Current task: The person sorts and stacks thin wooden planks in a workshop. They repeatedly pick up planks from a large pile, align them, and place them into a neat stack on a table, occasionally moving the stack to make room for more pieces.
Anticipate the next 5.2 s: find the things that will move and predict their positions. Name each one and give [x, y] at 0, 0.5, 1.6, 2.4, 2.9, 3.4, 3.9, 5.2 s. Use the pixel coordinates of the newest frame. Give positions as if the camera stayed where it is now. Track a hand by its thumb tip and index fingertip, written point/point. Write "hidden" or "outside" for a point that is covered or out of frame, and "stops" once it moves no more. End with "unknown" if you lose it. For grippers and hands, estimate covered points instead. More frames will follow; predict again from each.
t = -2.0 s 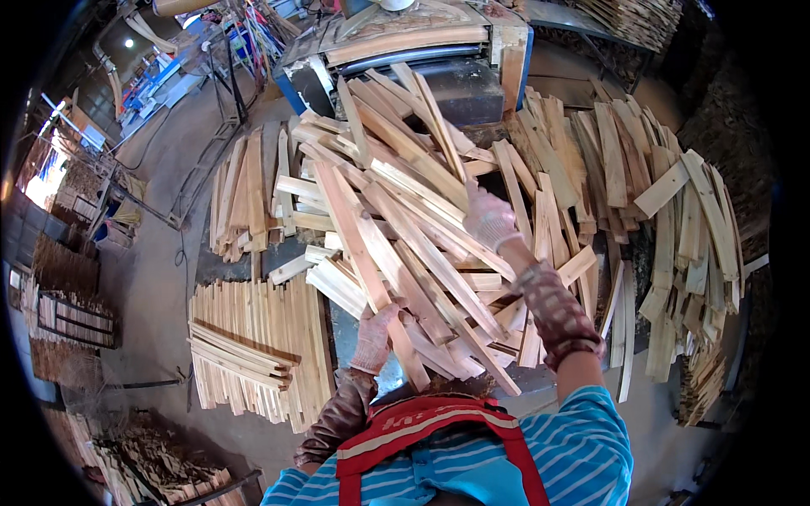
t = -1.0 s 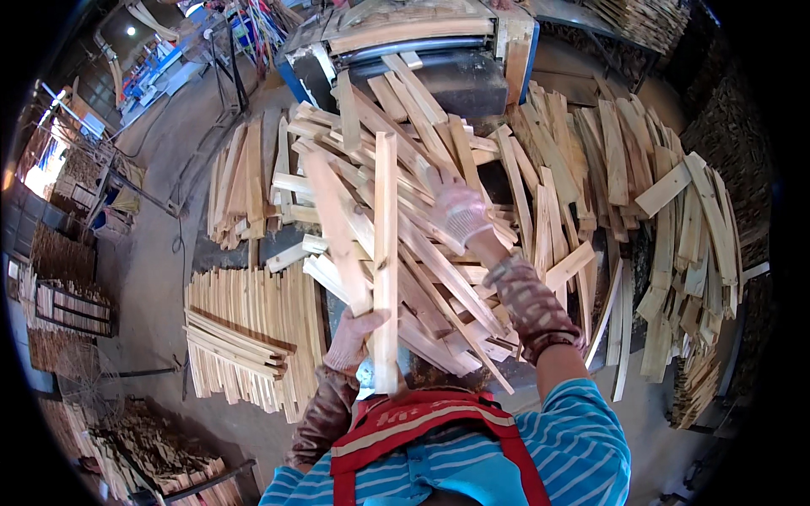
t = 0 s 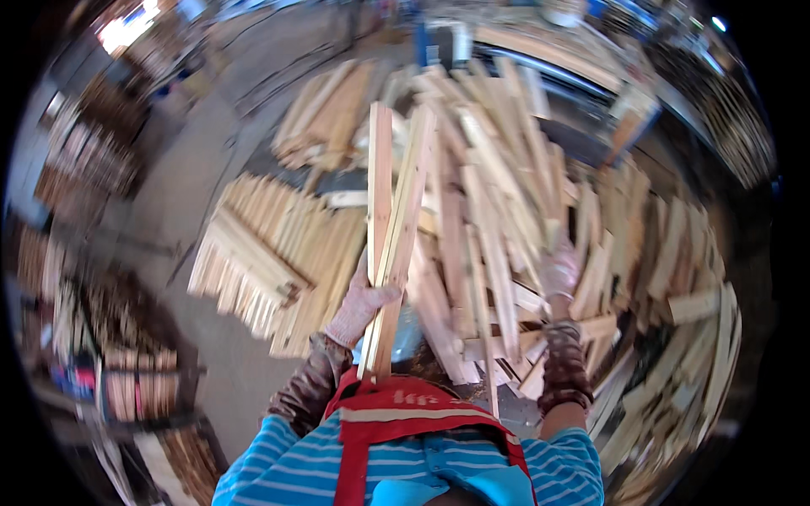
bunch of pale wooden planks: [395, 238] [222, 304] [239, 280] [239, 280] [239, 280] [239, 280] [239, 280] hidden
bunch of thin wooden planks: [538, 183] [560, 253] [501, 171] [473, 184] [507, 178] [454, 192] [424, 233] [301, 230]
left hand: [392, 289]/[380, 251] [234, 303]/[222, 303] [420, 250]/[420, 230] [437, 242]/[446, 226] [455, 256]/[461, 236] [408, 237]/[434, 255] [435, 262]/[436, 259] [352, 260]/[379, 258]
right hand: [540, 248]/[557, 227] [543, 349]/[569, 333] [463, 260]/[482, 243] [524, 240]/[521, 238] [466, 273]/[475, 255] [533, 247]/[543, 235] [546, 242]/[545, 236] [387, 327]/[398, 290]

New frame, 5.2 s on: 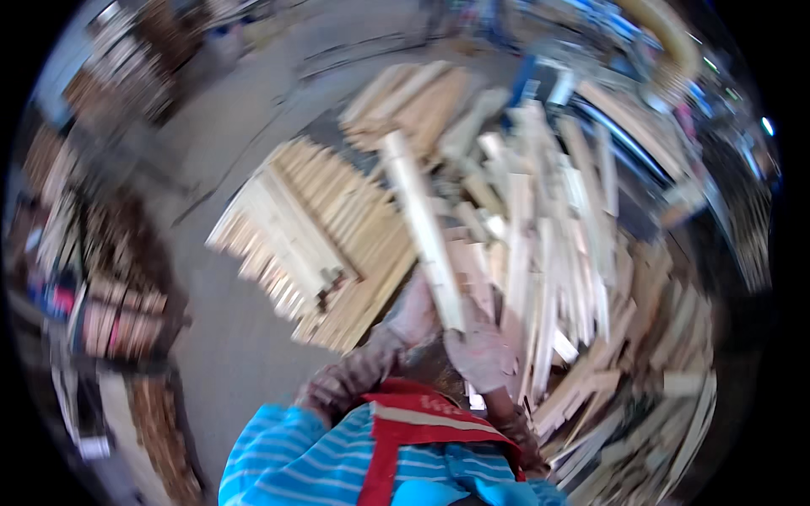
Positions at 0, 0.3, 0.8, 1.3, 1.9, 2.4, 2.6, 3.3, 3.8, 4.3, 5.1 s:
bunch of thin wooden planks: [425, 234] [434, 235] [290, 247] [260, 276] [274, 253] [340, 272] [340, 272] hidden hidden hidden hidden
long tan wooden plank: hidden [592, 205] [592, 205] [587, 205] [615, 211] [619, 227] [604, 232] [581, 206] [561, 212] [386, 201] [250, 273]
left hand: [420, 268]/[445, 272] [401, 258]/[420, 262] [288, 254]/[298, 259] [267, 276]/[276, 277] [291, 248]/[277, 240] [569, 281]/[569, 276] [582, 266]/[580, 266] [526, 236]/[556, 250] [540, 281]/[544, 277] [415, 275]/[403, 259] [268, 291]/[269, 297]
right hand: [440, 342]/[457, 308] [415, 325]/[443, 287] [431, 345]/[439, 315] [590, 272]/[603, 264] [618, 270]/[621, 261] [612, 291]/[589, 278] [591, 306]/[584, 289] [574, 211]/[590, 204] [590, 276]/[590, 265] [534, 299]/[531, 286] [571, 325]/[575, 319]

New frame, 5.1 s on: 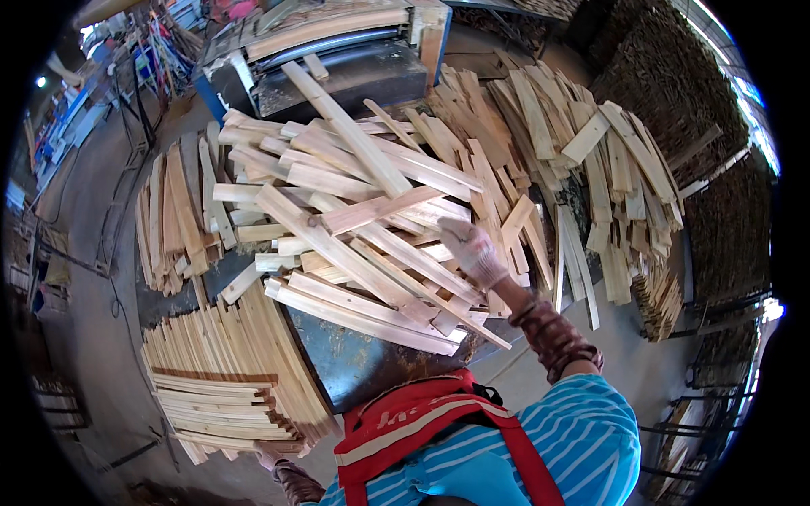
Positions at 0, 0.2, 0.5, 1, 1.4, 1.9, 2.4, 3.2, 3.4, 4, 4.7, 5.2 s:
flat whitish wooden plank: [411, 171] [411, 171] [409, 170] [420, 189] [418, 219] [481, 193] stops
bunch of narrow wooden slats: hidden hidden hidden hidden hidden [342, 128] [381, 150] [309, 198] [325, 227] [284, 358] [294, 362] [294, 349]
narrow wooden plank: hidden hidden hidden hidden hidden hidden hidden hidden hidden [483, 229] [555, 288] [562, 287]
brownish wooden plank: hidden hidden hidden hidden hidden hidden hidden hidden hidden hidden [479, 265] [510, 248]
left hand: [251, 436]/[258, 436] [251, 437]/[252, 445] [250, 389]/[239, 383] [425, 240]/[429, 238] [438, 294]/[427, 287] [357, 307]/[351, 293] [403, 239]/[384, 202] [389, 271]/[358, 246] [382, 251]/[337, 236] [303, 367]/[299, 361] [311, 357]/[297, 354] [326, 356]/[302, 347]
right hand: [441, 234]/[441, 221] [450, 193]/[456, 176] [470, 195]/[464, 181] [444, 267]/[434, 266] [380, 184]/[374, 173] [388, 170]/[394, 162] [401, 116]/[374, 101] [402, 183]/[401, 176] [371, 231]/[373, 220] [460, 253]/[459, 231] [534, 264]/[537, 255] [522, 269]/[527, 242]

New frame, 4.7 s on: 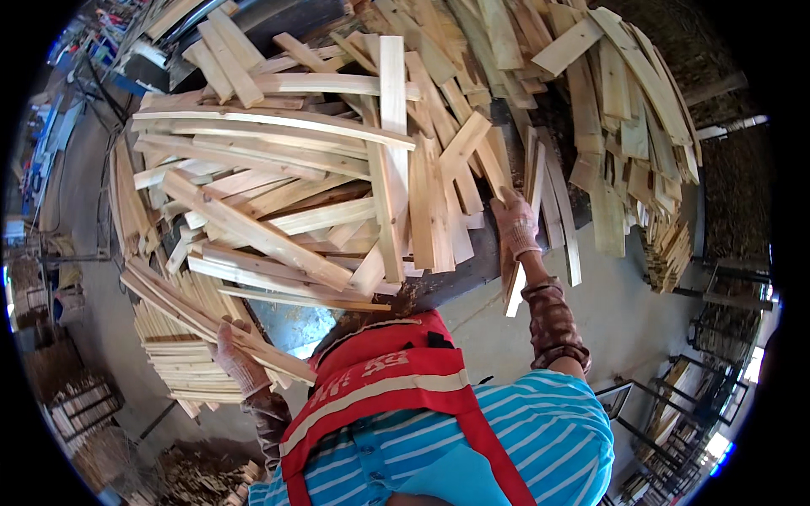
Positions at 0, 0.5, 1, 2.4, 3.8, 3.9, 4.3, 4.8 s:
bunch of narrow wooden slats: [213, 326] [203, 320] [199, 256] [208, 304] [176, 351] [176, 344] [189, 347] [178, 349]
brownish wooden plank: [424, 202] [459, 184] [496, 140] [535, 203] [467, 275] [467, 275] [467, 275] hidden
smooth pale wooden plank: hidden hidden hidden [290, 285] [234, 296] [215, 302] [201, 337] [189, 336]
left hand: [224, 321]/[219, 317] [236, 320]/[221, 310] [265, 273]/[252, 250] [238, 316]/[236, 300] [218, 342]/[212, 335] [221, 334]/[219, 326] [222, 335]/[231, 319] [235, 339]/[218, 326]
right hand: [494, 204]/[502, 191] [468, 214]/[477, 178] [524, 274]/[544, 231] [511, 266]/[535, 249] [295, 311]/[295, 293] [270, 316]/[272, 304] [279, 298]/[269, 273] [279, 295]/[268, 265]

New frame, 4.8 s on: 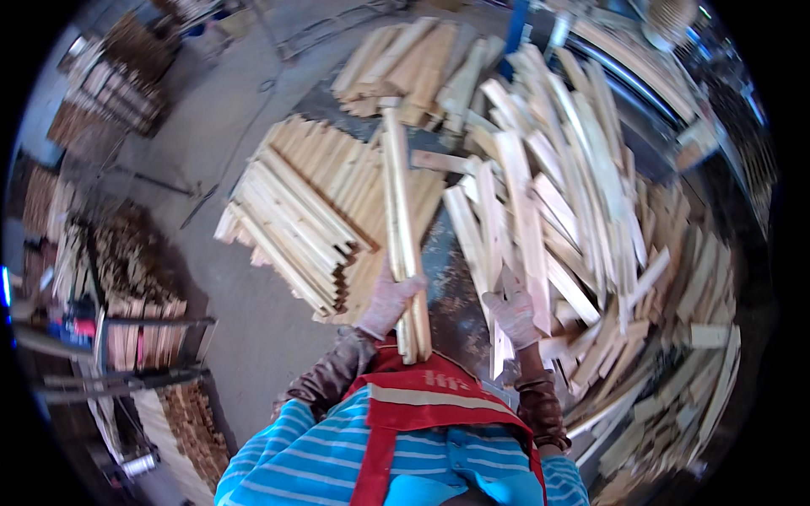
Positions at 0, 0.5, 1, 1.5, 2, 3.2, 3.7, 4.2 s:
bunch of narrow wooden slats: [404, 234] [353, 188] [275, 266] [268, 253] [303, 257] [303, 257] hidden hidden
smooth pale wooden plank: [409, 234] [366, 192] hidden hidden hidden hidden hidden hidden
light wooden plank: hidden hidden hidden hidden [653, 203] [639, 280] [625, 411] [665, 401]
bunch of flat wooden planks: hidden hidden hidden hidden hidden [600, 228] [589, 229] [587, 209]
left hand: [425, 280]/[408, 249] [404, 240]/[363, 220] [284, 253]/[262, 256] [273, 244]/[258, 249] [511, 242]/[503, 222] [539, 274]/[542, 291] [558, 278]/[553, 241] [569, 242]/[566, 230]
right hand: [485, 293]/[498, 266] [359, 222]/[379, 186] [319, 203]/[331, 190] [435, 184]/[440, 166] [559, 259]/[581, 247] [573, 309]/[581, 298] [602, 406]/[613, 411] [614, 280]/[630, 269]

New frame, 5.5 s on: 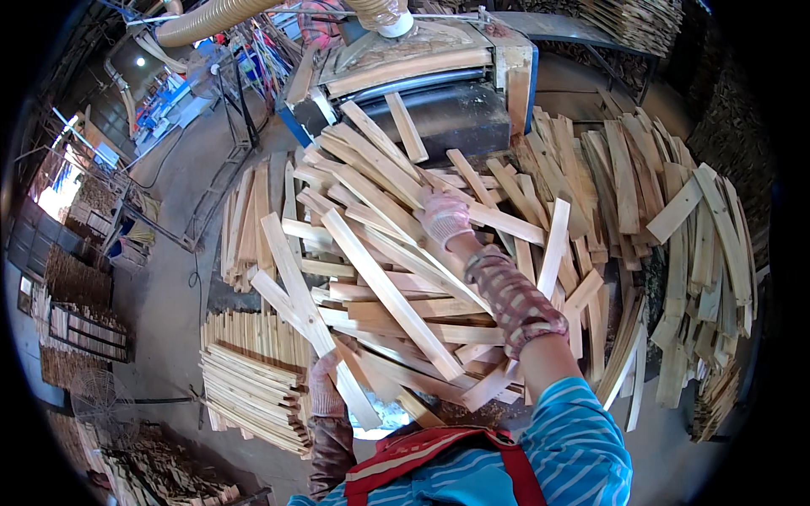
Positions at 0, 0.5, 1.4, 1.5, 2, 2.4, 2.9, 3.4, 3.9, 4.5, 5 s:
flat whitish wooden plank: [552, 256] [552, 256] [552, 256] [552, 256] [552, 256] [552, 256] [552, 256] [568, 273] [526, 302] [534, 283] [548, 286]
bunch of flat wooden planks: [314, 323] [375, 251] [358, 288] [382, 301] [300, 323] [232, 444] [246, 447] [255, 435] [251, 425] [254, 432] hidden
wide knotty wooden plank: hidden [450, 284] [450, 284] [450, 284] [450, 284] [450, 284] [450, 284] [450, 284] [450, 284] [450, 284] [381, 287]
left hand: [336, 357]/[337, 334] [399, 283]/[375, 269] [377, 326]/[345, 306] [387, 329]/[358, 310] [330, 364]/[295, 342] [267, 441]/[241, 456] [266, 439]/[251, 457] [265, 427]/[262, 440] [256, 416]/[260, 432] [275, 418]/[267, 423] [455, 315]/[428, 286]
right hand: [418, 215]/[430, 198] [406, 338]/[404, 306] [406, 364]/[416, 331] [403, 385]/[404, 358] [509, 238]/[516, 217] [519, 227]/[523, 213] [554, 184]/[550, 155] [543, 159]/[536, 141] [515, 297]/[526, 280] [533, 312]/[537, 307] [434, 314]/[434, 285]

